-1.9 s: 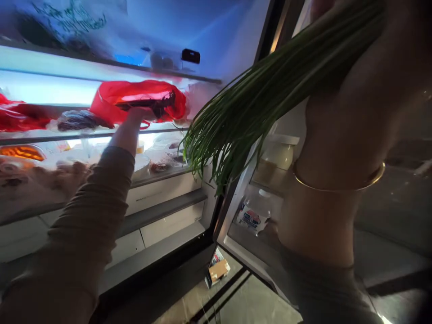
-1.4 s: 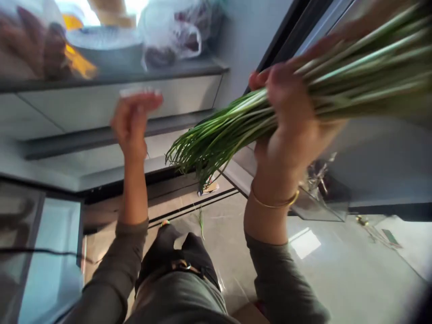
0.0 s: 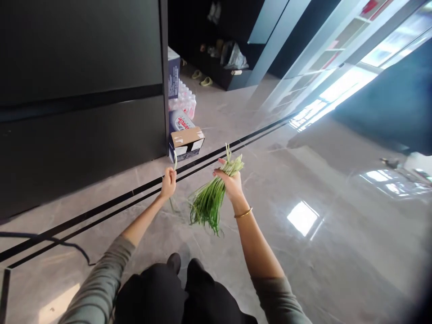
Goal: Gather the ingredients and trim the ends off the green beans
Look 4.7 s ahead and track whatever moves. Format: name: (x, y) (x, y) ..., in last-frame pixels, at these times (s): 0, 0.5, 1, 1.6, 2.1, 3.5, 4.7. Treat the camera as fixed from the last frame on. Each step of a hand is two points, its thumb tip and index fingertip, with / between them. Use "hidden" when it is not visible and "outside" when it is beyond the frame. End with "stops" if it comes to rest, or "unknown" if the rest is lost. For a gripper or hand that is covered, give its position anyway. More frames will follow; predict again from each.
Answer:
bunch of green garlic chives: (215, 192) (182, 162) (202, 168) (187, 207) (187, 153) hidden hidden
single chive stalk: hidden hidden (156, 192) (186, 166) hidden hidden hidden
left hand: (174, 174)/(177, 176) (161, 137)/(160, 136) (157, 187)/(157, 191) (181, 165)/(182, 165) (181, 129)/(180, 131) unknown
right hand: (215, 171)/(216, 162) (187, 120)/(194, 126) (216, 143)/(220, 148) (205, 172)/(204, 174) (204, 113)/(200, 121) unknown

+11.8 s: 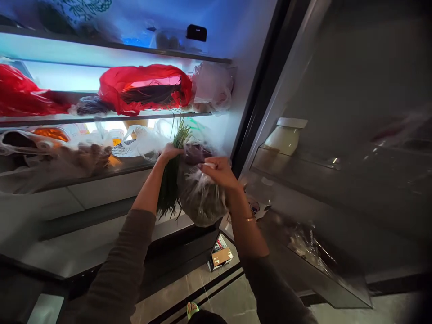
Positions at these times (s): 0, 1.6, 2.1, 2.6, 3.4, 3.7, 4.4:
bunch of green garlic chives: (171, 171) (171, 167) (173, 177) (181, 165) outside outside hidden
clear bag of green beans: (203, 193) hidden hidden (206, 198) outside outside outside
white plastic bag: (150, 142) hidden (161, 143) stops
right refrigerator door: (337, 171) (337, 171) (337, 171) (337, 171) (337, 171) (337, 171) (359, 142)
left hand: (184, 153)/(183, 151) (182, 147)/(181, 144) (185, 152)/(185, 151) (189, 144)/(186, 143) outside/(253, 309) outside unknown

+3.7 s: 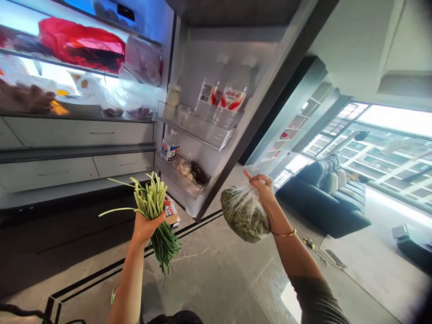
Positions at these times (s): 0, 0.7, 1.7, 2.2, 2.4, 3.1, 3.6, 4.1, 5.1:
bunch of green garlic chives: (157, 221) (186, 301) hidden hidden outside (6, 163) hidden hidden hidden
clear bag of green beans: (244, 212) (252, 228) hidden hidden hidden (6, 241) hidden hidden hidden
right refrigerator door: (213, 112) (202, 101) (107, 82) stops
left hand: (168, 210)/(166, 201) (172, 244)/(162, 227) unknown
right hand: (246, 178)/(260, 186) (229, 188)/(243, 189) unknown

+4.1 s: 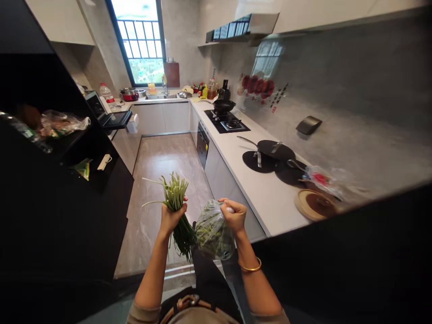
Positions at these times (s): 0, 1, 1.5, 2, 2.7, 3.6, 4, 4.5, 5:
bunch of green garlic chives: (178, 214) (170, 107) (174, 94) (187, 93) (200, 93) (203, 81) hidden hidden hidden
clear bag of green beans: (214, 231) (181, 106) (191, 95) (196, 88) (206, 91) (204, 83) hidden hidden hidden
left hand: (185, 204)/(185, 201) (173, 110)/(173, 111) (176, 97)/(176, 98) unknown
right hand: (221, 205)/(229, 217) (186, 110)/(187, 112) unknown

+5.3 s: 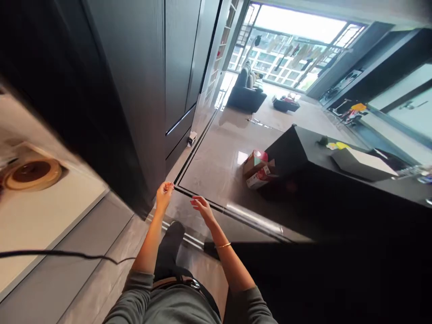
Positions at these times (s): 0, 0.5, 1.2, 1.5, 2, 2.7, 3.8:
dark bottom freezer drawer: (177, 155) (177, 155) (174, 160) (171, 157) (183, 157) (195, 169) (195, 168)
left hand: (173, 183)/(172, 186) (190, 140)/(191, 140) (179, 151)/(178, 152) (178, 151)/(177, 153) (186, 153)/(184, 155) (193, 155)/(188, 153) (195, 154)/(188, 153)
right hand: (193, 200)/(192, 200) (209, 151)/(208, 152) (185, 143)/(183, 144) (181, 143)/(182, 146) (189, 145)/(192, 148) (195, 152)/(191, 151) (186, 146)/(184, 145)

